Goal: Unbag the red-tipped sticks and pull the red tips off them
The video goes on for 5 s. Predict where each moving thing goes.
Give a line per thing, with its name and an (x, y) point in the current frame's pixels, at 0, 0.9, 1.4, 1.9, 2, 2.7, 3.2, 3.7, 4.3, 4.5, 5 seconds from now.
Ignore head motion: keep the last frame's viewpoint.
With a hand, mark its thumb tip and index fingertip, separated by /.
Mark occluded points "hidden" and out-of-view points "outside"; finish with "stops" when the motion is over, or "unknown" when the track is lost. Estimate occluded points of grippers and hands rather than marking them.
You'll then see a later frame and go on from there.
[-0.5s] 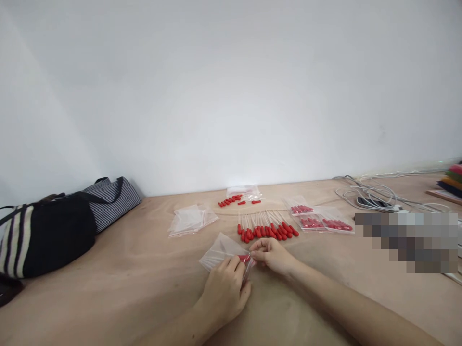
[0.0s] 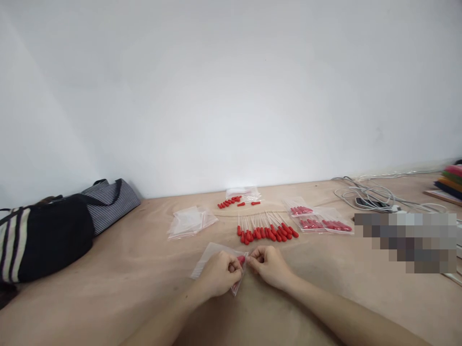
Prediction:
left hand: (236, 275)/(239, 284) (240, 278)/(240, 281) (240, 278)/(241, 280) (240, 272)/(242, 278) (239, 271)/(241, 277) (238, 268)/(239, 274) (234, 263)/(237, 268) (216, 285)/(221, 260) (215, 277)/(218, 262) (213, 273)/(216, 260) (211, 272)/(214, 260)
right hand: (248, 259)/(251, 267) (247, 269)/(248, 274) (251, 265)/(250, 275) (253, 265)/(253, 274) (252, 264)/(253, 273) (246, 261)/(247, 277) (250, 266)/(252, 278) (244, 273)/(239, 270) (235, 276)/(232, 275) (230, 277)/(230, 273) (226, 283)/(226, 274)

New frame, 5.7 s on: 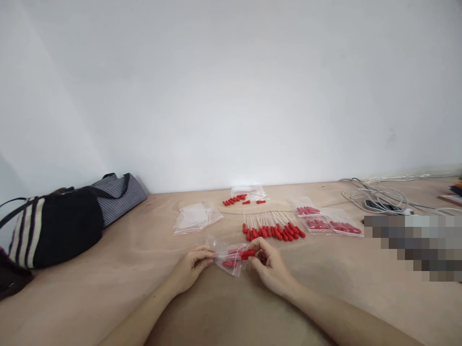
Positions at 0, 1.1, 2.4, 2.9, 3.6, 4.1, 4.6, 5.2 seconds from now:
clear zip bag: (225, 258) (222, 260) (222, 259) (218, 264) (217, 265) (217, 260) (218, 259) (224, 264)
pair of red-tipped sticks: (240, 254) (241, 226) (237, 227) stops
pair of red-tipped sticks: hidden hidden hidden hidden (225, 269) (224, 261) (227, 257) (258, 259)
left hand: (212, 259)/(219, 259) (210, 245)/(218, 241) (221, 255)/(227, 253) (220, 259)/(226, 251) (218, 250)/(225, 254) (216, 248)/(224, 250) (212, 247)/(220, 247) (212, 248)/(220, 250)
right hand: (252, 260)/(248, 255) (239, 233)/(235, 233) (228, 266)/(231, 258) (227, 268)/(223, 270) (219, 281)/(226, 272) (224, 271)/(226, 264) (231, 265)/(226, 266) (260, 268)/(257, 257)

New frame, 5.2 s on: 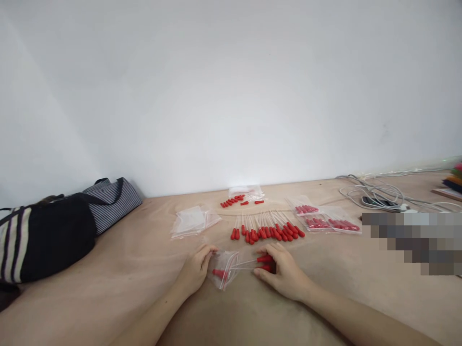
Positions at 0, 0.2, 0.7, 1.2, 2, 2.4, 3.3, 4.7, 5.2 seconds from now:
clear zip bag: (223, 268) (222, 269) (222, 268) (222, 269) (212, 270) (214, 270) (210, 272) (167, 232) (163, 241)
pair of red-tipped sticks: (258, 262) (256, 268) (292, 257) (262, 228) hidden hidden hidden hidden hidden
red-tipped stick: (217, 273) (217, 273) (217, 273) (217, 273) (211, 279) (225, 281) (266, 226) hidden hidden
left hand: (211, 252)/(219, 254) (211, 252)/(219, 255) (211, 253)/(218, 256) (212, 255)/(219, 258) (206, 261)/(209, 257) (204, 259)/(207, 255) (198, 257)/(188, 242) (193, 226)/(189, 217) (212, 218)/(216, 214)
right hand: (260, 271)/(256, 260) (257, 278)/(258, 271) (290, 262)/(289, 264) (264, 227)/(264, 225) (217, 281)/(222, 281) (234, 289)/(230, 285) (266, 229)/(264, 229) (296, 240)/(292, 241) (321, 219)/(321, 220)

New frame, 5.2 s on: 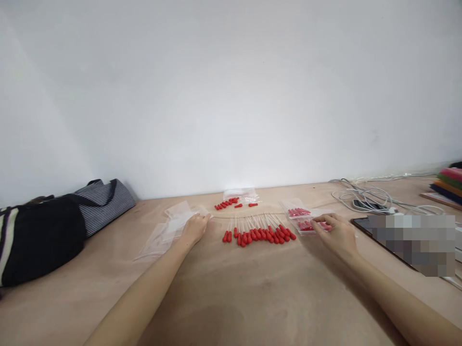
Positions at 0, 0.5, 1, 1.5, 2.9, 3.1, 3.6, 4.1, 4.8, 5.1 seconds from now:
clear zip bag with red-tipped sticks: (297, 209) (297, 209) (297, 209) (294, 209) (225, 270) stops
empty clear zip bag: (199, 221) (160, 217) (161, 231) stops
left hand: (206, 221)/(211, 217) (159, 214)/(160, 211) (169, 244)/(172, 242) (170, 244)/(173, 244) (242, 263)/(243, 269) (241, 261)/(248, 261) (241, 262)/(244, 268) (241, 261)/(246, 269) (243, 268)/(246, 274) (243, 268)/(246, 273)
right hand: (313, 222)/(313, 223) (319, 221)/(318, 220) (304, 225)/(302, 217) (304, 214)/(301, 216) (262, 265)/(259, 267) (254, 274)/(249, 268) (254, 278)/(246, 275) (249, 273)/(245, 277) (249, 271)/(256, 278) (250, 270)/(256, 279)

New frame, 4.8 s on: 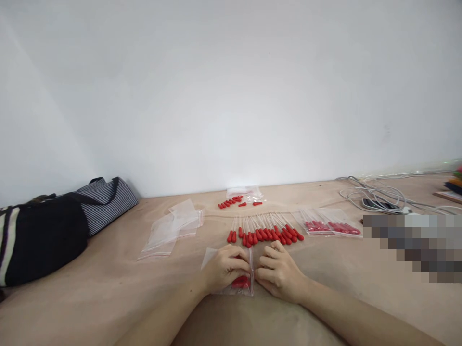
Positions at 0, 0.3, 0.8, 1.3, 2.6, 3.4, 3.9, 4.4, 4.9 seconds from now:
pair of red-tipped sticks: hidden hidden hidden hidden hidden (236, 269) (239, 274) (254, 260) (268, 232)
red-tipped stick: hidden hidden hidden hidden hidden hidden (236, 282) (247, 276) (277, 280)
left hand: (250, 270)/(252, 275) (249, 270)/(252, 275) (248, 263)/(254, 269) (250, 264)/(253, 270) (231, 302)/(234, 262) (228, 288)/(233, 265) (229, 290)/(235, 272) (223, 280)/(229, 273) (216, 275)/(223, 270)
right hand: (255, 273)/(262, 279) (256, 272)/(263, 280) (258, 270)/(263, 279) (257, 271)/(262, 280) (261, 276)/(251, 280) (248, 292)/(246, 273) (246, 290)/(238, 281) (253, 268)/(259, 258) (263, 237)/(268, 234)

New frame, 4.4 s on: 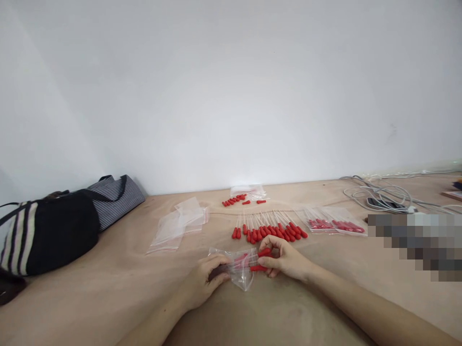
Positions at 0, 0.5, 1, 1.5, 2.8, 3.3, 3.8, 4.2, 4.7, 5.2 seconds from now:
clear zip bag with red-tipped sticks: (233, 266) (229, 266) (228, 264) (221, 255) (229, 262) stops
pair of red-tipped sticks: (258, 255) (272, 228) (267, 213) (241, 225) hidden hidden hidden hidden hidden hidden
red-tipped stick: (252, 269) (281, 274) (281, 274) (281, 274) (310, 275) (256, 229) hidden hidden hidden hidden
left hand: (229, 273)/(234, 267) (222, 269)/(229, 264) (223, 275)/(238, 259) (249, 307)/(264, 290) unknown
right hand: (257, 262)/(263, 253) (268, 233)/(272, 230) (266, 212)/(267, 211) (241, 234)/(237, 235) (300, 276)/(306, 276) (252, 221)/(255, 225) (247, 221)/(251, 225) (262, 251)/(264, 256) (254, 257)/(253, 261) (248, 256)/(245, 259)

